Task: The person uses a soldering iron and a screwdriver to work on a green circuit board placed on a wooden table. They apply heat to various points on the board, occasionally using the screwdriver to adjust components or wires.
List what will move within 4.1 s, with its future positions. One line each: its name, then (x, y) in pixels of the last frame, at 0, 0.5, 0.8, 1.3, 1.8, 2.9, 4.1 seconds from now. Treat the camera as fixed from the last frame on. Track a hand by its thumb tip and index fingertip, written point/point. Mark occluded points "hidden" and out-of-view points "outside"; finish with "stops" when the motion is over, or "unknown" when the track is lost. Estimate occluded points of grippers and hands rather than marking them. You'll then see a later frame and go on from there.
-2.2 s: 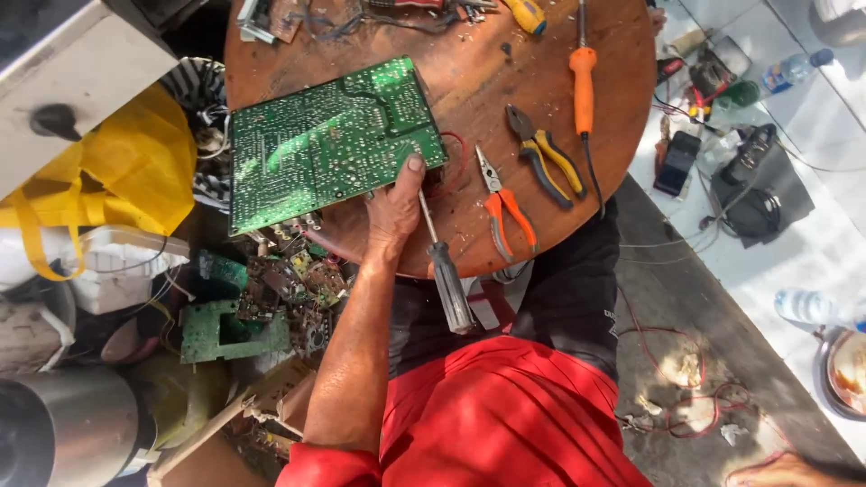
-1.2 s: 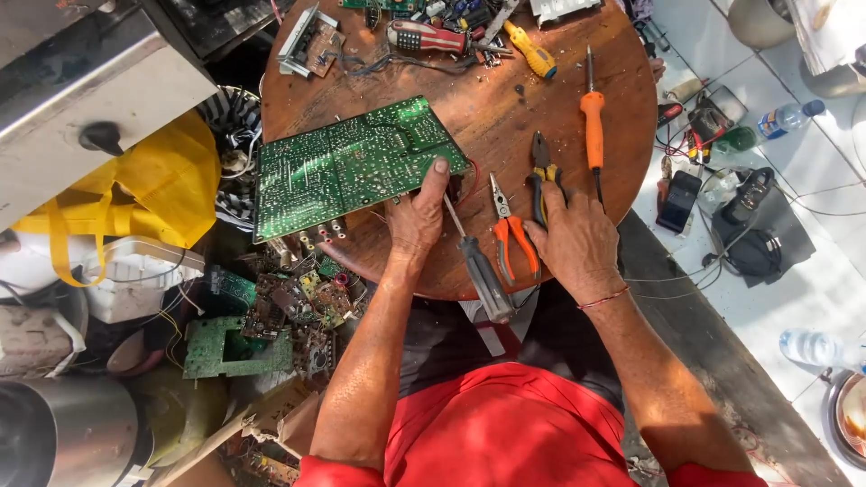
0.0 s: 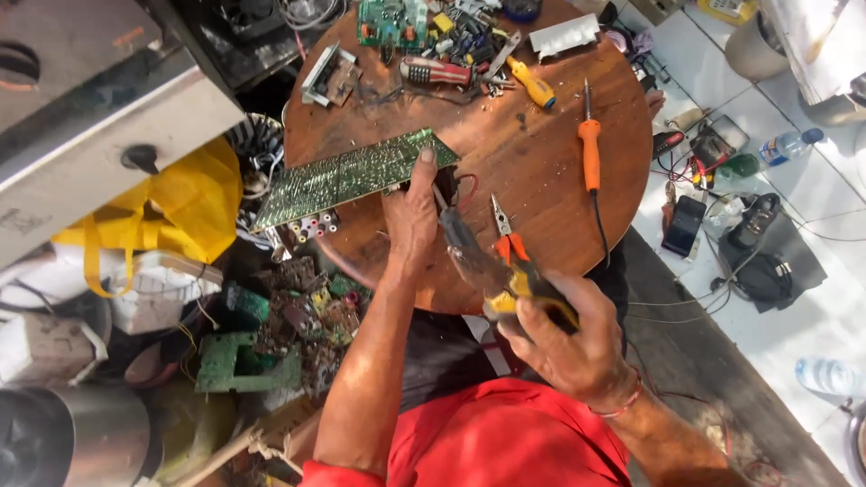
green circuit board: (355, 179) (357, 179) (362, 176) (360, 172) (366, 178) (379, 190) (379, 191)
grey-handled screwdriver: (456, 230) (445, 250) (444, 268) (447, 243) (436, 255) (569, 271) (486, 221)
yellow and black pliers: (514, 287) (560, 217) (541, 206) (527, 203) stops
left hand: (430, 156)/(417, 209) (417, 155)/(416, 170) (416, 181)/(413, 178) (412, 163)/(422, 177) (420, 179)/(427, 234) (471, 204)/(430, 235) (466, 202)/(476, 202)
right hand: (512, 317)/(517, 291) (551, 255)/(569, 216) (537, 234)/(547, 205) (530, 234)/(540, 204) (440, 312)/(434, 297) (648, 319)/(609, 275) (508, 254)/(509, 233)

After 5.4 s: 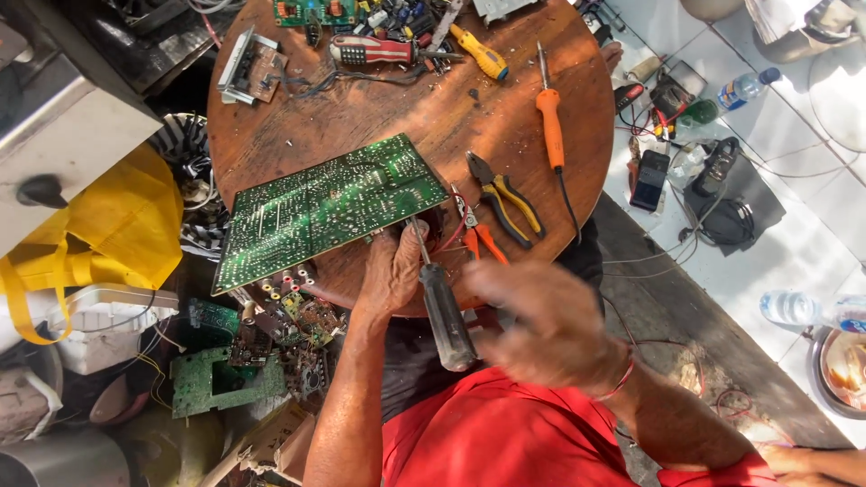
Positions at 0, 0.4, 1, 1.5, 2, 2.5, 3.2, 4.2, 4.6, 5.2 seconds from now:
green circuit board: (327, 212) (326, 208) (319, 205) (315, 199) (315, 200) (330, 194) (316, 210) (317, 212) (324, 205) (328, 203)
grey-handled screwdriver: (438, 295) (435, 277) (439, 253) (381, 283) (386, 283) (404, 279) (507, 273) (442, 249) (427, 232) (443, 243)
yellow and black pliers: (499, 195) (495, 193) (584, 431) (549, 289) (498, 186) stops
left hand: (418, 226)/(426, 216) (415, 220)/(418, 201) (408, 214)/(423, 193) (410, 207)/(425, 214) (409, 200)/(398, 241) (437, 225)/(419, 247) (438, 204)/(406, 247) (442, 202)/(409, 245) (433, 195)/(408, 243) (423, 198)/(398, 221)
right hand: (473, 330)/(491, 333) (499, 237)/(509, 189) (633, 437)/(601, 369) (542, 327)/(585, 278) (488, 227)/(508, 190) (384, 350)/(374, 342) (553, 325)/(560, 304) (471, 290)/(464, 290) (413, 312)/(403, 298) (434, 323)/(415, 311)

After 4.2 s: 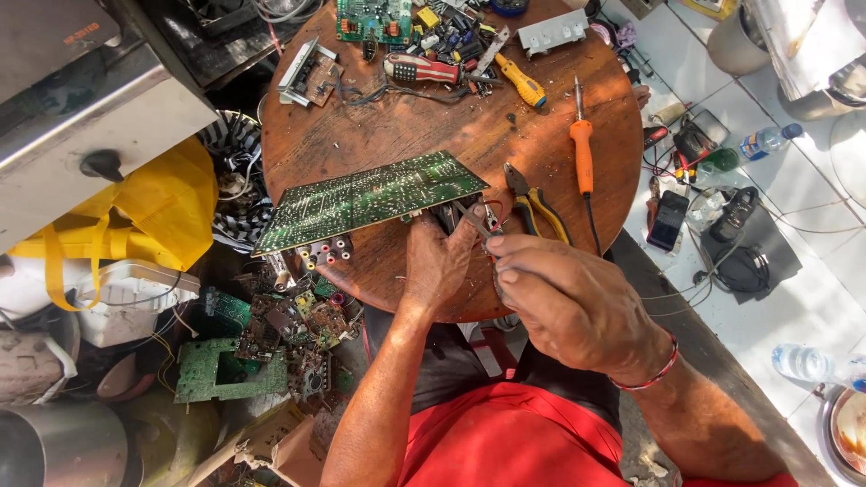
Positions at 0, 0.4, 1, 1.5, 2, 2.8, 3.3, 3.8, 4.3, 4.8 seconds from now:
green circuit board: (368, 202) (370, 198) (371, 198) (369, 195) (375, 197) (371, 200) (369, 214) (372, 210) (368, 213) (347, 174)
grey-handled screwdriver: (490, 241) (480, 222) (492, 235) (491, 237) (496, 235) (479, 286) (439, 317) (433, 324) (432, 317) (430, 338)
left hand: (481, 208)/(444, 244) (470, 202)/(439, 246) (460, 204)/(431, 225) (444, 216)/(423, 217) (479, 217)/(478, 251) (476, 227)/(463, 234) (464, 266)/(440, 259) (469, 264)/(434, 233) (438, 321)/(422, 290) (423, 320)/(436, 303)
right hand: (510, 283)/(509, 277) (459, 294)/(453, 279) (475, 307)/(461, 293) (479, 304)/(466, 299) (502, 279)/(508, 257) (470, 327)/(484, 346) (422, 395)/(413, 407) (409, 377)/(400, 388) (409, 363)/(399, 376) (407, 362)/(399, 368)

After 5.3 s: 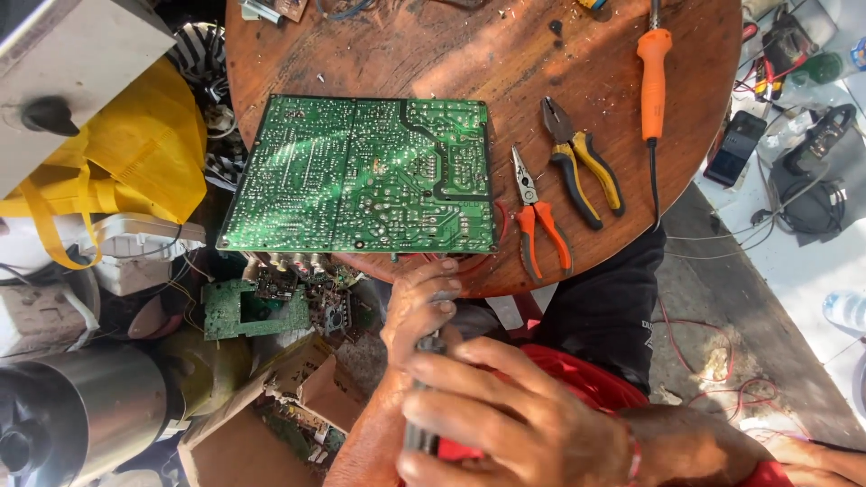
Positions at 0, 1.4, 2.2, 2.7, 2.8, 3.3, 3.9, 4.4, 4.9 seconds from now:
grey-handled screwdriver: (428, 365) (247, 347) (244, 341) (253, 319) (229, 316) (187, 303) stops
orange soldering iron: (654, 57) (639, 199) (504, 266) (662, 118) (645, 114) (633, 202) (479, 258) (469, 254) (476, 236)
left hand: (452, 335)/(452, 313) (262, 348)/(313, 293) (257, 338)/(313, 297) (263, 340)/(305, 288) (253, 324)/(297, 280) (202, 311)/(272, 267) (217, 307)/(276, 268) stops
right hand: (418, 458)/(399, 459) (662, 270)/(675, 230) (533, 318)/(529, 285) (641, 158)/(649, 136) (633, 149)/(634, 129) (631, 254)/(646, 227) (492, 312)/(491, 278) (484, 306)/(481, 273) (503, 270)/(491, 247)

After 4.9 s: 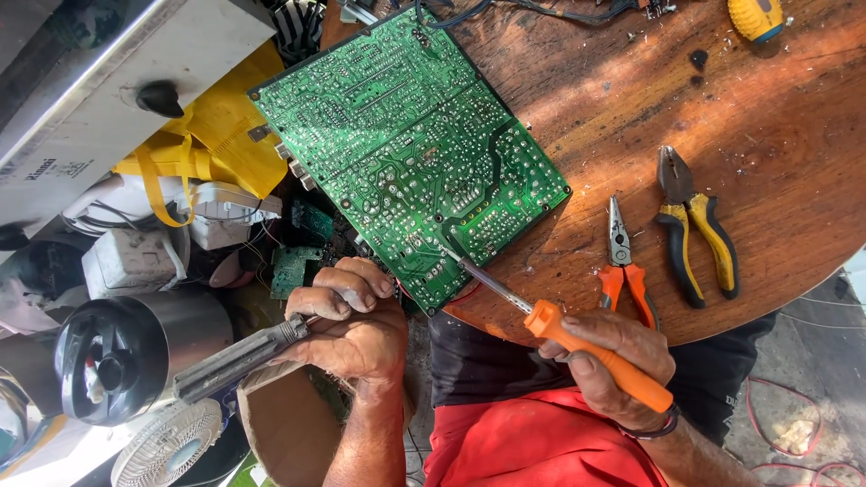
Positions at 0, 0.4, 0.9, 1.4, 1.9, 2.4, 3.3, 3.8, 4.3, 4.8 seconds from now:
orange soldering iron: (555, 326) (564, 327) (559, 336) (568, 321) (569, 325) (569, 319) (724, 288) (595, 360) (547, 342) (557, 321)
right hand: (577, 353)/(567, 323) (587, 356)/(580, 324) (575, 366)/(570, 333) (598, 343)/(578, 314) (596, 348)/(580, 317) (598, 337)/(580, 314) (725, 375)/(754, 379) (612, 408)/(624, 369) (556, 374)/(559, 341) (580, 348)/(570, 314)

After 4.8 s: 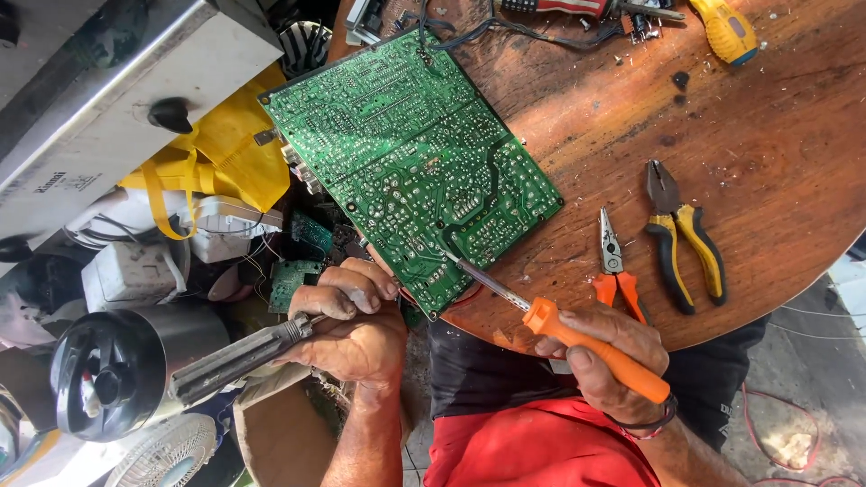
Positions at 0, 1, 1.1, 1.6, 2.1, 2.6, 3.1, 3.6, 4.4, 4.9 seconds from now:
orange soldering iron: (552, 323) (522, 357) (547, 327) (546, 342) (564, 319) (556, 326) (551, 336) (542, 333) (538, 342) (528, 337)
right hand: (574, 349)/(564, 316) (530, 379)/(536, 356) (544, 371)/(553, 345) (562, 368)/(557, 338) (592, 337)/(575, 309) (579, 351)/(568, 320) (565, 363)/(562, 334) (553, 363)/(554, 333) (545, 374)/(548, 343) (537, 367)/(536, 339)

